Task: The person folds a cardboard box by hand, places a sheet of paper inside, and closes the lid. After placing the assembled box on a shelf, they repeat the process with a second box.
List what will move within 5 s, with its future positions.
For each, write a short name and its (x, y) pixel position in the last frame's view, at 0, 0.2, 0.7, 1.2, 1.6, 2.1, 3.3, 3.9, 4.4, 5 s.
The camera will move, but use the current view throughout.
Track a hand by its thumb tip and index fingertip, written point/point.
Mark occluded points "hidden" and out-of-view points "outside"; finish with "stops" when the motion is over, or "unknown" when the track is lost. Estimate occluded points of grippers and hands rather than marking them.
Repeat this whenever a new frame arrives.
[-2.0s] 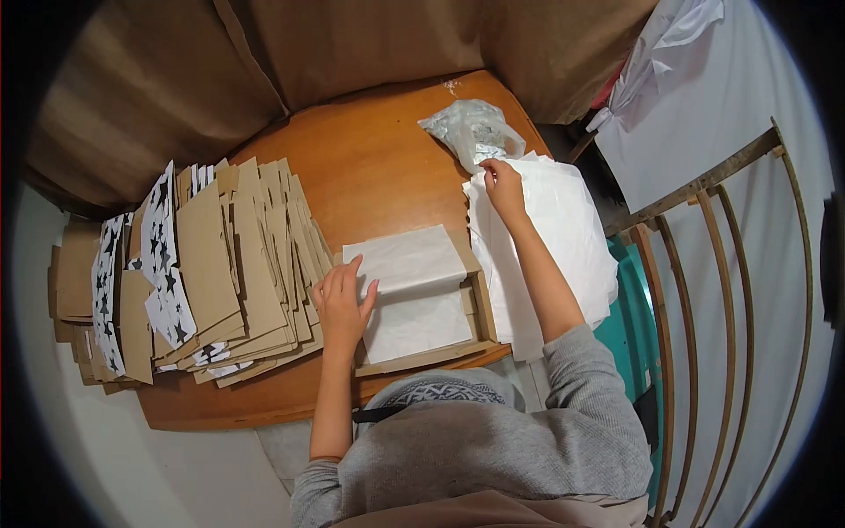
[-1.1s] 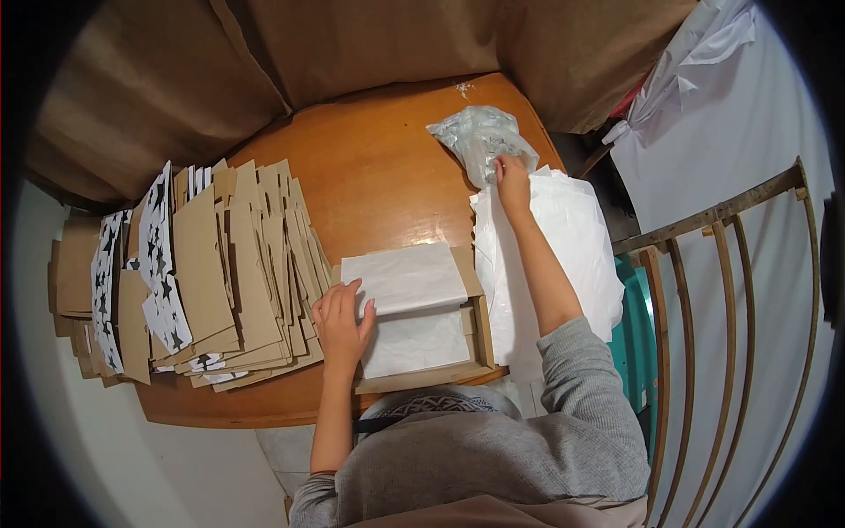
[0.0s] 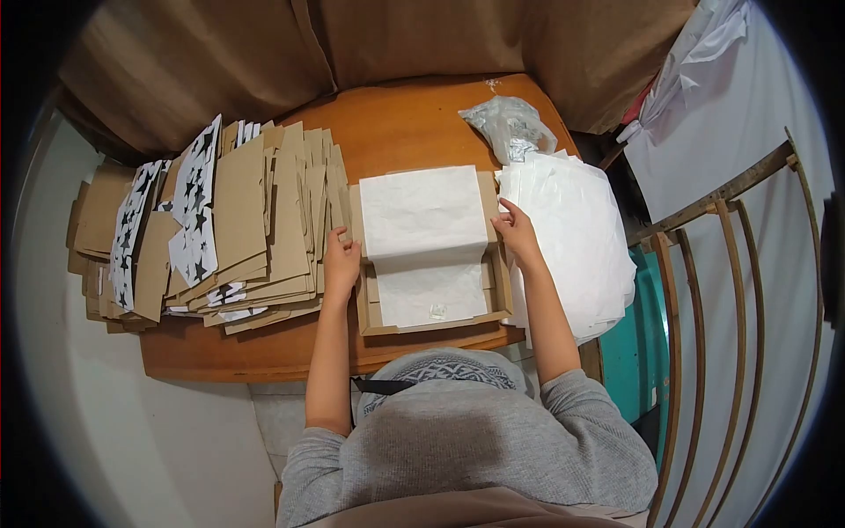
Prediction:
left hand: (358, 242)/(346, 230) (356, 233)/(344, 215) (359, 233)/(341, 213) (372, 255)/(348, 231) (410, 299)/(380, 276) (412, 308)/(400, 284) (408, 307)/(398, 288) (402, 314)/(395, 298) (405, 314)/(396, 296) (387, 261)/(369, 244)
right hand: (490, 219)/(498, 200) (493, 211)/(497, 195) (502, 208)/(513, 185) (516, 227)/(507, 216) (493, 266)/(504, 242) (486, 283)/(500, 258) (478, 289)/(489, 269) (473, 299)/(480, 279) (472, 245)/(474, 224) (479, 244)/(488, 229)

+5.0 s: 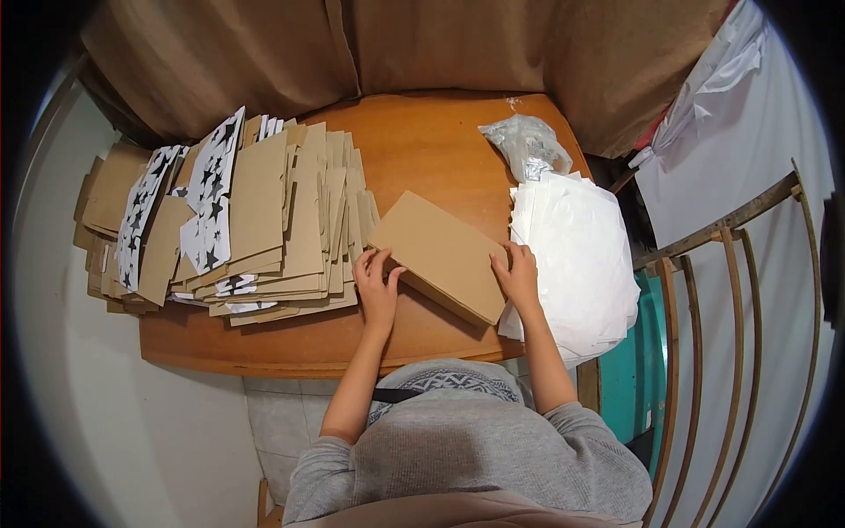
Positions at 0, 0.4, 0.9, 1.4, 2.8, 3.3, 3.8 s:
plain brown cardboard box: (442, 257) (441, 273) (432, 266) (335, 262) hidden hidden hidden
left hand: (401, 267)/(386, 249) (423, 293)/(394, 272) (418, 297)/(379, 257) (339, 328)/(288, 291) unknown
right hand: (492, 257)/(502, 243) (485, 272)/(487, 261) (480, 295)/(481, 256) (402, 311)/(397, 245) unknown

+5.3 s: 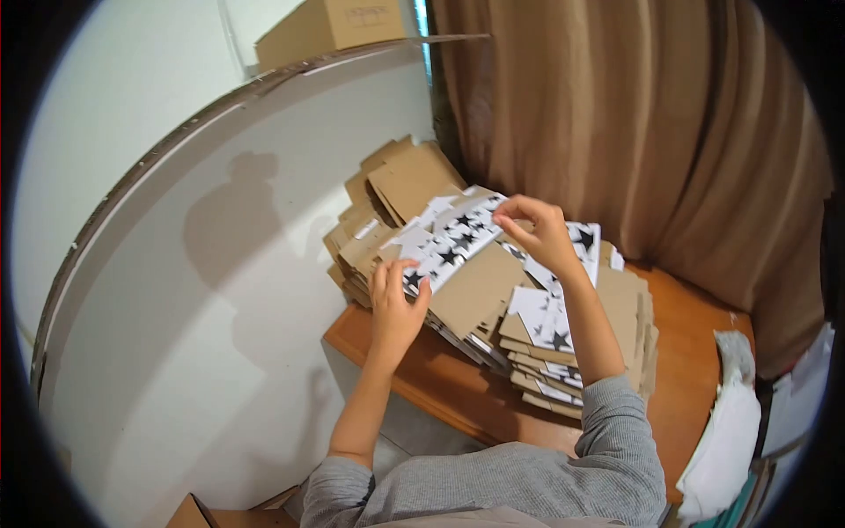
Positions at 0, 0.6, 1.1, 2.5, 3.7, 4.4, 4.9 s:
star-patterned cardboard box: (570, 297) (570, 297) (579, 302) (631, 362) (656, 403) (660, 391) (665, 416)
left hand: (424, 282)/(414, 264) (518, 384)/(514, 374) (613, 371)/(618, 350) (626, 394)/(622, 380) (642, 424)/(647, 411) (649, 415)/(644, 407) (660, 424)/(664, 404)
right hand: (498, 219)/(500, 216) (590, 386)/(592, 384) (640, 384)/(642, 382) (676, 413)/(678, 399) (636, 429)/(659, 390) (666, 442)/(689, 420) (677, 458)/(687, 439)

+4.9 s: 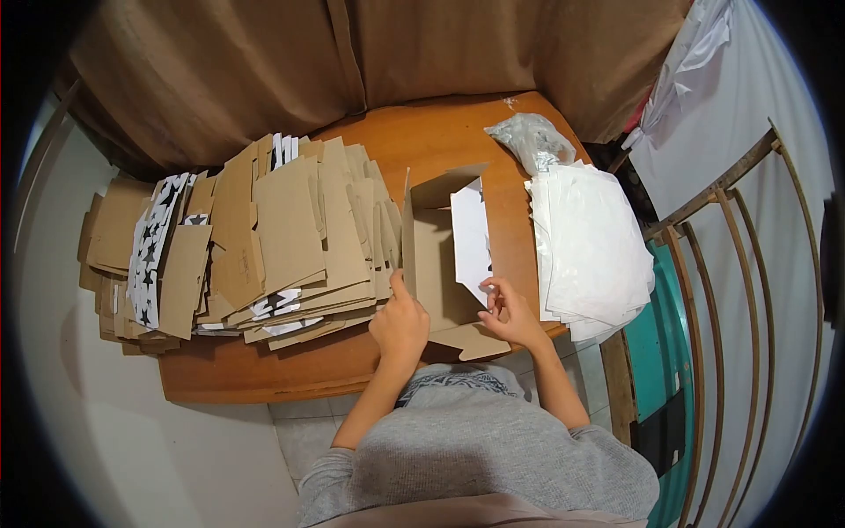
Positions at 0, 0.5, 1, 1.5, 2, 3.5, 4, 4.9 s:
left hand: (408, 299)/(396, 273) (422, 311)/(399, 268) (427, 302)/(408, 257) (461, 312)/(445, 265) (459, 294)/(455, 279) (455, 285)/(455, 278) (457, 272)/(452, 268) (449, 274)/(448, 271)
right hand: (481, 317)/(483, 286) (496, 285)/(492, 264) (499, 306)/(497, 281) (490, 305)/(494, 268) (491, 324)/(478, 317) (482, 213)/(491, 174) (483, 348)/(469, 324) (469, 287)/(472, 278)

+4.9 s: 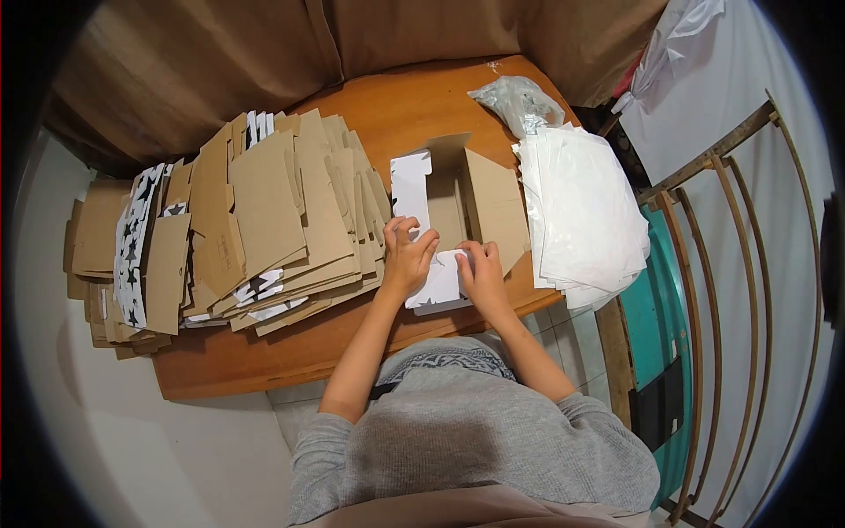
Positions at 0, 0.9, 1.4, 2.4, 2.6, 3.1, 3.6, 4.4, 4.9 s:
left hand: (436, 242)/(435, 240) (443, 243)/(418, 200) (439, 246)/(419, 201) (437, 244)/(433, 205) (439, 244)/(434, 206) (442, 238)/(428, 204) (440, 239)/(418, 205) (438, 221)/(406, 183) (433, 217)/(400, 184)
right hand: (459, 255)/(462, 246) (451, 265)/(449, 240) (464, 191)/(475, 151) (456, 191)/(437, 184) (453, 193)/(437, 185) (453, 197)/(437, 167) (515, 223)/(530, 192) (452, 261)/(446, 228) (451, 260)/(443, 231)

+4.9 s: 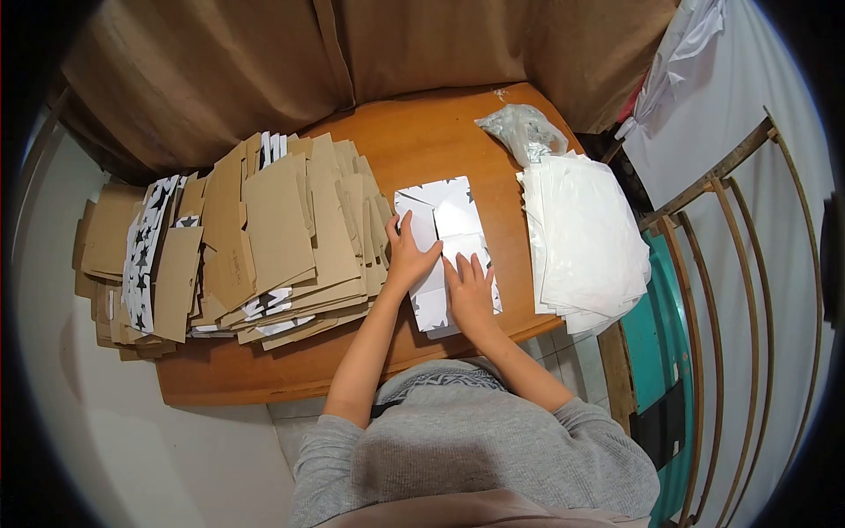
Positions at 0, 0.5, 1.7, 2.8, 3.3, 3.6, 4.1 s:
left hand: (438, 244)/(406, 210) (442, 246)/(410, 213) (443, 248)/(427, 220) (447, 276)/(436, 227) stops
right hand: (454, 286)/(446, 258) (463, 291)/(453, 261) (460, 261)/(452, 237) (462, 299)/(459, 272) (457, 305)/(449, 289) (457, 300)/(457, 288) (452, 290)/(453, 271)

